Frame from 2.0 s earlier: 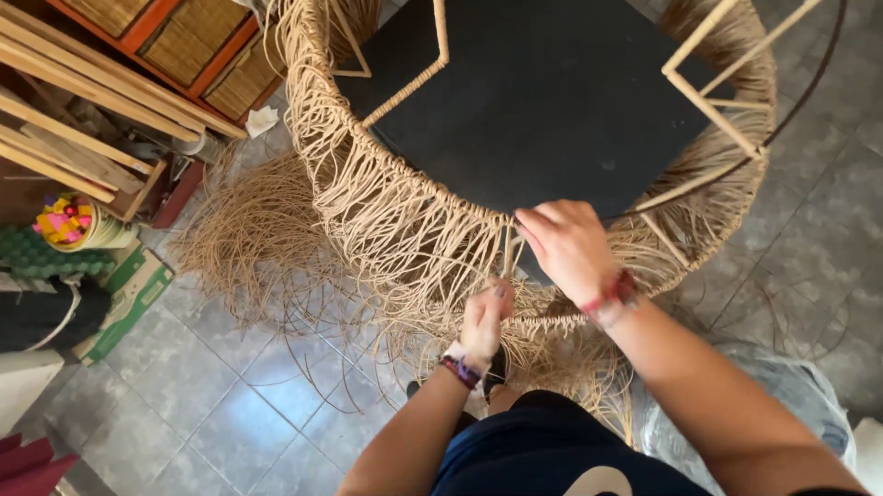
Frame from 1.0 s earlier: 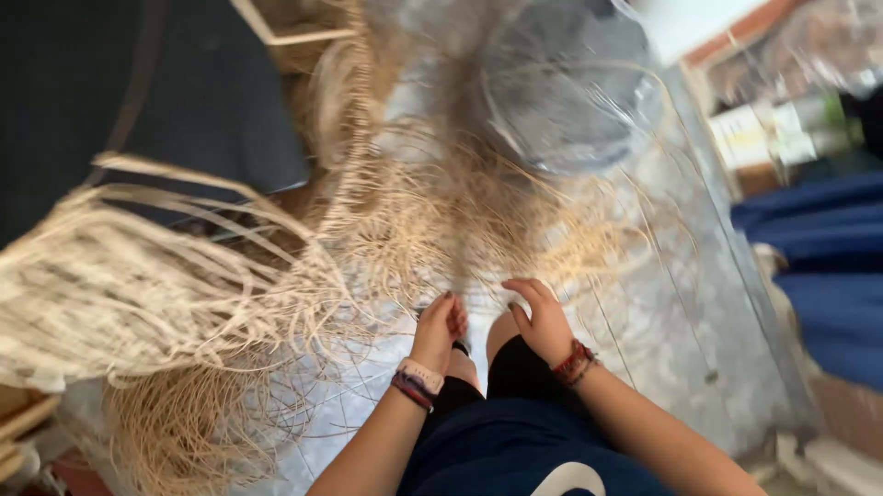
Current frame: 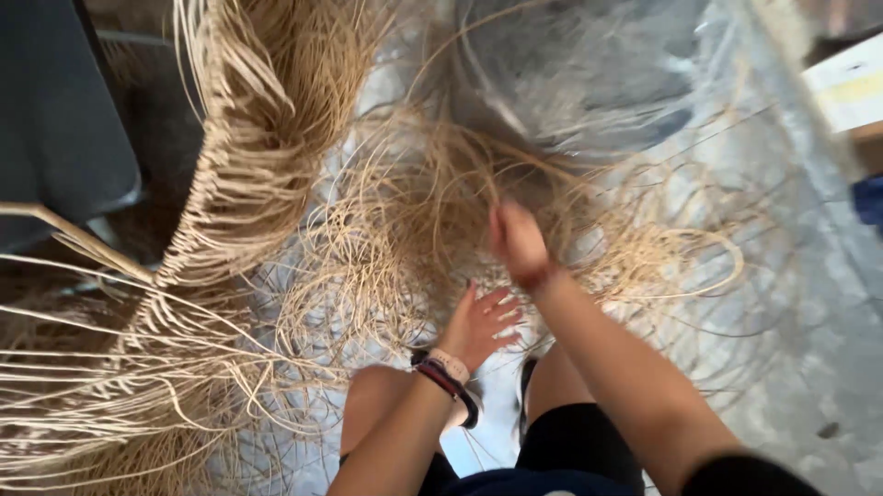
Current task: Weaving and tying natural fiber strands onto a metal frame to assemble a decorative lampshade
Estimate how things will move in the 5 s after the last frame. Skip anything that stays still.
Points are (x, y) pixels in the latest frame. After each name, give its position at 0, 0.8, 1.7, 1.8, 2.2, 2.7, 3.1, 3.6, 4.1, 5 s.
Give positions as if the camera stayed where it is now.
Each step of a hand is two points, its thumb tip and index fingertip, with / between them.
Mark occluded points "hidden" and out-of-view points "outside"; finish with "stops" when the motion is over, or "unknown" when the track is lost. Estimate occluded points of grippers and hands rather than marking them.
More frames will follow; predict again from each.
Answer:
tan fiber strand: (491, 193) (704, 476) outside outside (760, 482) (804, 488) (777, 492) (781, 466) outside outside
left hand: (472, 283)/(507, 295) outside (758, 411)/(804, 405) (799, 460)/(838, 493) outside (661, 412)/(678, 416) outside (785, 455)/(820, 454) (781, 469)/(829, 484) outside
right hand: (497, 213)/(496, 226) (696, 388)/(657, 399) outside outside (809, 411)/(764, 423) outside/(864, 487) (766, 400)/(730, 418) (861, 478)/(772, 463) outside outside

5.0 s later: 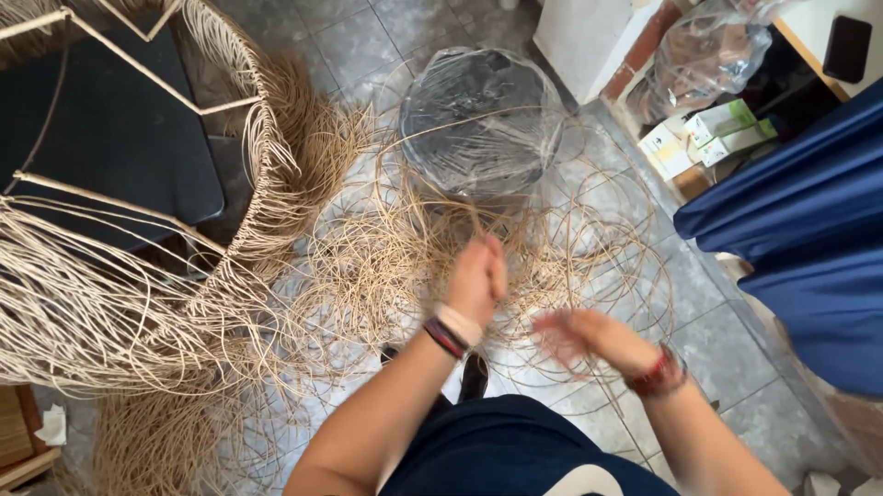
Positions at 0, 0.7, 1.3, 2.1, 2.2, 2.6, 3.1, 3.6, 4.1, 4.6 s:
tan fiber strand: (510, 282) (541, 306) (537, 272) (553, 286) (610, 290) (543, 292) (441, 304) (313, 310) (200, 309) (117, 284)
left hand: (487, 251)/(496, 251) (487, 215)/(503, 213) (549, 275)/(578, 275) (432, 242)/(452, 249) (459, 275)/(463, 286) (469, 313)/(489, 300) (413, 342)/(410, 321) (293, 355)/(298, 355) (163, 370)/(178, 371) (78, 345)/(89, 329)
right hand: (552, 314)/(538, 324) (544, 349)/(541, 370) (533, 328)/(531, 352) (671, 329)/(659, 339) (673, 321)/(667, 335) (601, 301)/(600, 308) (466, 298)/(461, 298) (336, 294)/(343, 292) (242, 271)/(258, 274) (154, 234)/(169, 241)

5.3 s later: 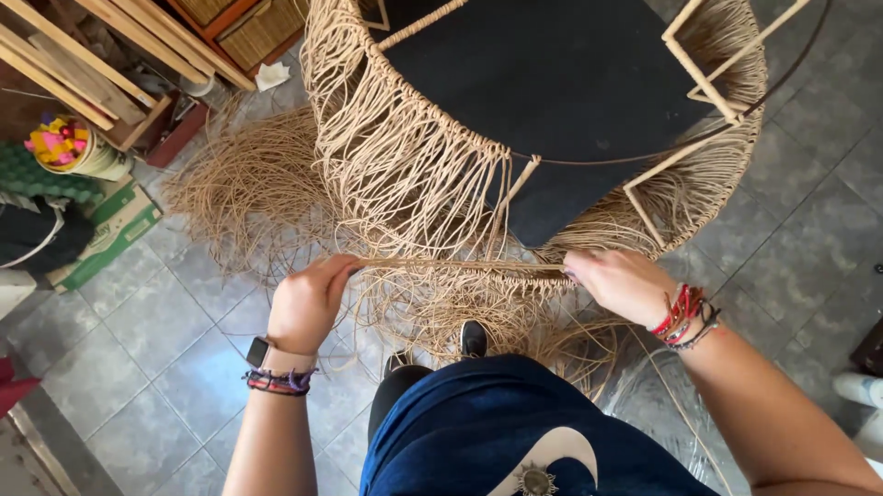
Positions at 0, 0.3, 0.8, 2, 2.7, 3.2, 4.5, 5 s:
tan fiber strand: (462, 265) (549, 258) (503, 148) (521, 196) (508, 202) (510, 206) (505, 193) (504, 186)
left hand: (352, 272)/(363, 266) (433, 321)/(429, 272) (512, 201)/(510, 173) (529, 227)/(528, 218) (516, 230)/(511, 223) (530, 331)/(542, 336) (501, 293)/(488, 305) (504, 302)/(497, 313)
right hand: (584, 273)/(563, 269) (605, 243)/(584, 237) (525, 133)/(524, 139) (545, 217)/(534, 221) (521, 216)/(521, 214) (517, 214)/(515, 213) (507, 215)/(504, 213) (502, 217)/(497, 218)

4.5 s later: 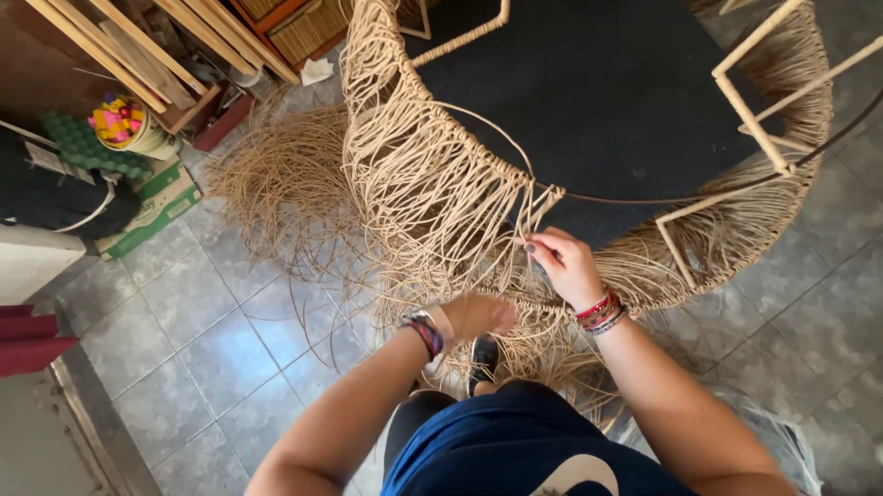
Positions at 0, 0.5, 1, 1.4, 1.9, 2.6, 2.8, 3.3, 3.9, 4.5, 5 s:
tan fiber strand: (527, 220) (526, 213) (524, 218) (520, 215) (522, 219) (537, 181) (537, 185) (523, 212) (517, 229) hidden hidden
left hand: (512, 321)/(497, 331) (514, 333)/(506, 341) (509, 299)/(512, 300) (515, 275)/(528, 275) (500, 229)/(515, 218) (534, 100)/(539, 119) (528, 95)/(534, 114) (517, 158)/(535, 162) (502, 266)/(513, 274) (432, 310)/(423, 316) outside
right hand: (527, 244)/(523, 241) (521, 246)/(515, 246) (520, 242)/(513, 241) (518, 241)/(513, 244) (515, 242)/(502, 262) (544, 256)/(529, 259) (541, 261)/(526, 264) (530, 281)/(516, 277) (540, 200)/(538, 186) (558, 331)/(565, 304) outside

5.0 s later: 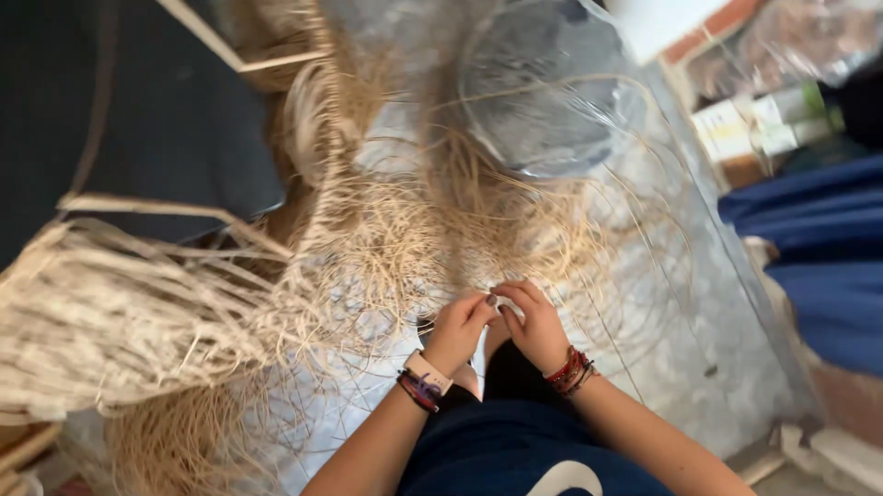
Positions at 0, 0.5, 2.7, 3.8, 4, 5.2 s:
tan fiber strand: hidden (508, 236) (713, 365) (752, 346) (706, 351) (713, 323)
left hand: (489, 301)/(495, 306) (498, 269)/(502, 265) (587, 300)/(602, 297) (703, 336)/(716, 347) (673, 313)/(689, 320) (641, 286)/(671, 283)
right hand: (502, 305)/(492, 290) (516, 227)/(507, 232) (772, 346)/(736, 358) (786, 338)/(763, 356) (797, 346)/(762, 353) (728, 340)/(729, 361)

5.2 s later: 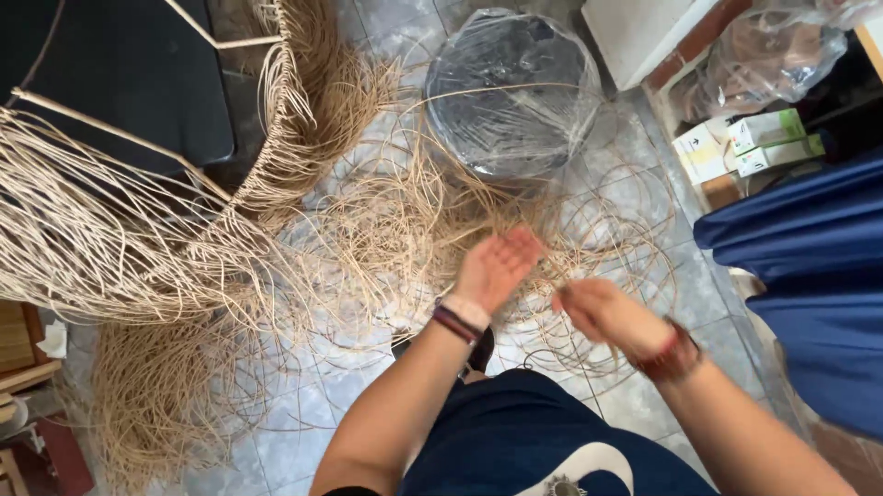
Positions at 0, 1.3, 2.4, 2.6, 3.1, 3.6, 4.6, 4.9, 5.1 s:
tan fiber strand: (555, 273) (556, 262) (586, 293) (585, 268) (567, 276) (558, 267) (565, 286) (606, 307) (565, 316)
left hand: (497, 236)/(521, 233) (533, 269)/(542, 258) (569, 312)/(576, 317) (551, 259)/(568, 253) (555, 304)/(564, 317) (511, 201)/(535, 214) (475, 220)/(511, 265) (464, 236)/(396, 185) (573, 334)/(573, 272)
right hand: (564, 289)/(561, 308) (581, 263)/(569, 279) (601, 225)/(570, 220) (599, 262)/(579, 274) (587, 215)/(556, 210) (579, 301)/(559, 315) (636, 325)/(622, 323) (650, 325)/(655, 338) (580, 322)/(590, 326)

